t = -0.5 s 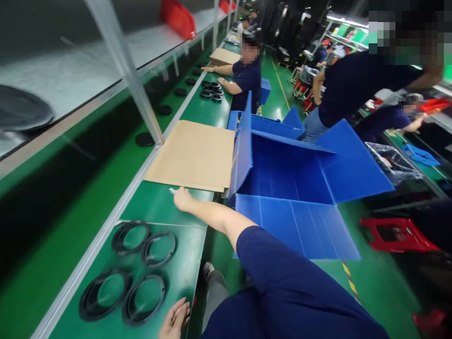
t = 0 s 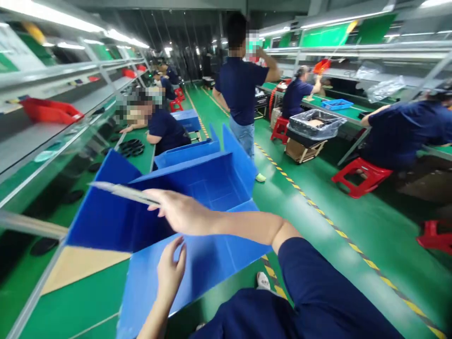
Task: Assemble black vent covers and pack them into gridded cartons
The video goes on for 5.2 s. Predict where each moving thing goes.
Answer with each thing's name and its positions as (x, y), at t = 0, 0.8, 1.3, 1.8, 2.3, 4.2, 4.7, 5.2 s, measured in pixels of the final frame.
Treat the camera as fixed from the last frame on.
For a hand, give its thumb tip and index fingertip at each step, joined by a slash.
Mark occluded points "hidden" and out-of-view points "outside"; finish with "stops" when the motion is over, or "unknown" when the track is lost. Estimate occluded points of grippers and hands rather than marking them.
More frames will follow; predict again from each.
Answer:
silver utility knife: (126, 193) (317, 219) (297, 177) (286, 175) (253, 154) (268, 203) (268, 211) (297, 175)
blue corrugated plastic box: (187, 207) (191, 201) (234, 159) (224, 175) (212, 174) hidden (190, 161) (220, 166)
left hand: (185, 246)/(183, 239) (264, 187)/(258, 192) (262, 87)/(240, 108) (203, 168)/(192, 174) (224, 168)/(210, 153) unknown
right hand: (161, 212)/(139, 200) (323, 223)/(316, 221) (299, 186)/(295, 180) (286, 184)/(285, 178) (257, 164)/(255, 153) (271, 202)/(266, 201) (272, 212)/(266, 210) (300, 179)/(296, 179)

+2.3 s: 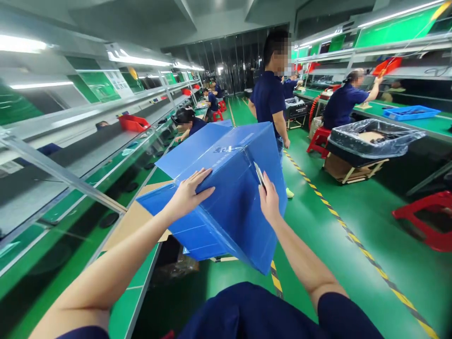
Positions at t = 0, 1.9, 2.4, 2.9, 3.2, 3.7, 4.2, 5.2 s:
silver utility knife: (259, 175) (282, 228) (280, 236) (319, 204) (313, 158) (296, 177) (303, 169) (193, 195)
blue corrugated plastic box: (219, 188) hidden (208, 171) (229, 181) (235, 181) (230, 184) (228, 186) (242, 189)
right hand: (261, 188)/(261, 174) (283, 228)/(278, 225) (282, 240)/(277, 236) (320, 211)/(317, 210) (322, 156)/(313, 158) (301, 166)/(291, 175) (304, 158)/(301, 168) (236, 204)/(229, 194)

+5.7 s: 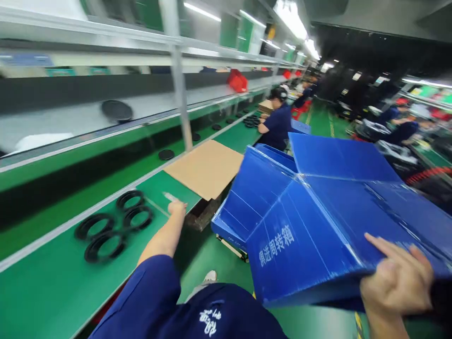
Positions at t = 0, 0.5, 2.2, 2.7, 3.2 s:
blue corrugated plastic box: (328, 221) (328, 203) (380, 263) outside outside
right hand: (383, 259)/(364, 240) (341, 184)/(337, 168) (326, 268)/(321, 270) unknown

